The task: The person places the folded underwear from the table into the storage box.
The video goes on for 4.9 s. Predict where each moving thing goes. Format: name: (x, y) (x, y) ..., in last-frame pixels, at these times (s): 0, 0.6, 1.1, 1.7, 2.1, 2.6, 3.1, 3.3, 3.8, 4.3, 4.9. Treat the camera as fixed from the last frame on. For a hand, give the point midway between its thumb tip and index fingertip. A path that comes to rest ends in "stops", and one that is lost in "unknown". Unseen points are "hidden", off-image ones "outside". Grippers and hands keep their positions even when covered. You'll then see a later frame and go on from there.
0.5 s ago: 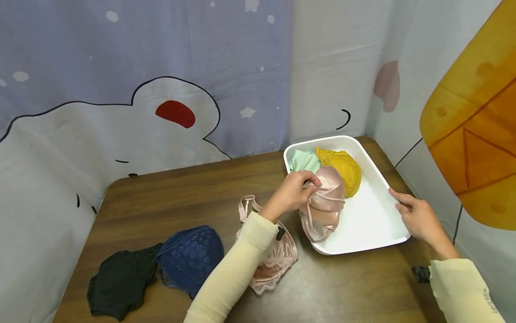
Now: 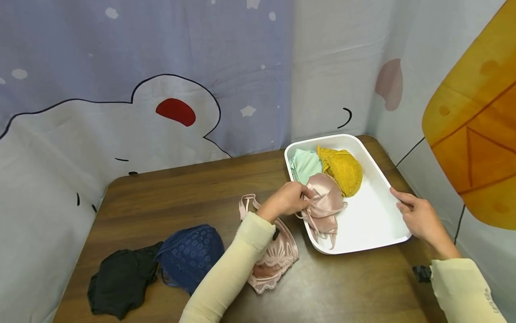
black folded underwear: (122, 281) (122, 281) (122, 281) (122, 281) (122, 281) (122, 281) (122, 281) (122, 281) (122, 281) (118, 281) (109, 266)
left hand: (308, 200) (304, 198) (282, 201) (232, 201) (205, 207) (174, 217) (131, 238) (124, 245) (113, 256) (117, 259) (98, 245)

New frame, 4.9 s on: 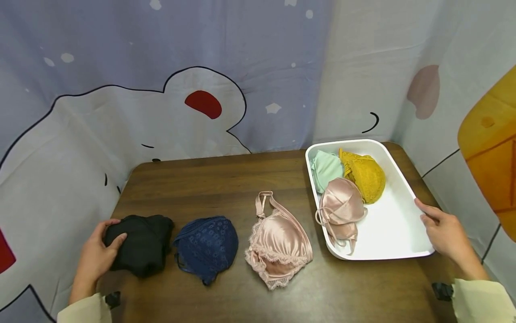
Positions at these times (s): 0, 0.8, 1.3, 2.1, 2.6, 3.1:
black folded underwear: (139, 244) (135, 215) (154, 198) (214, 186) (236, 188) (268, 182)
left hand: (123, 225) (110, 208) (127, 194) (187, 184) (212, 181) (244, 172)

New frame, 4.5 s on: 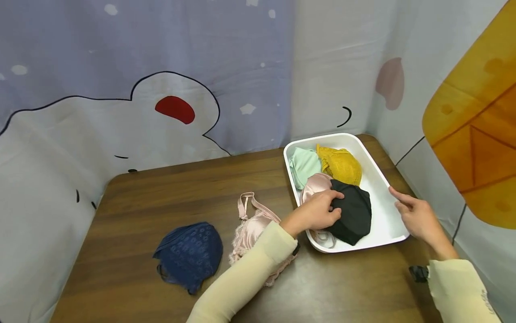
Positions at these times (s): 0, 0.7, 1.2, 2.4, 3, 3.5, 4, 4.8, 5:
black folded underwear: (348, 212) (356, 218) stops
navy blue lace bra: (189, 255) (189, 255) (189, 255) (189, 255) (189, 255) (188, 257) (195, 256) (186, 224) (186, 218)
left hand: (338, 202) (335, 205) (301, 195) (203, 208) (174, 232) (174, 237) (180, 235) (164, 208) (162, 203)

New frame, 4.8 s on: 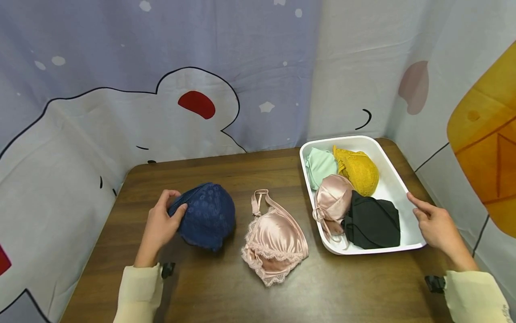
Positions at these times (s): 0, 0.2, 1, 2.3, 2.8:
navy blue lace bra: (204, 215) (204, 210) (225, 196) (270, 163) (305, 147)
left hand: (183, 199) (182, 194) (201, 179) (246, 149) (278, 137)

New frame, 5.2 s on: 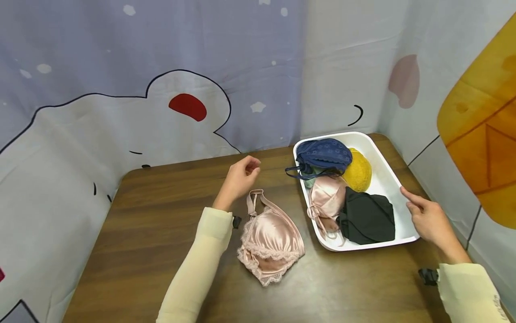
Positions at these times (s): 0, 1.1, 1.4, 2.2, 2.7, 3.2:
pink lace-trimmed bra: (271, 243) (271, 243) (271, 243) (268, 241) (262, 227) (271, 202)
left hand: (257, 167) (251, 220) (254, 228) (253, 227) (246, 216) (249, 195)

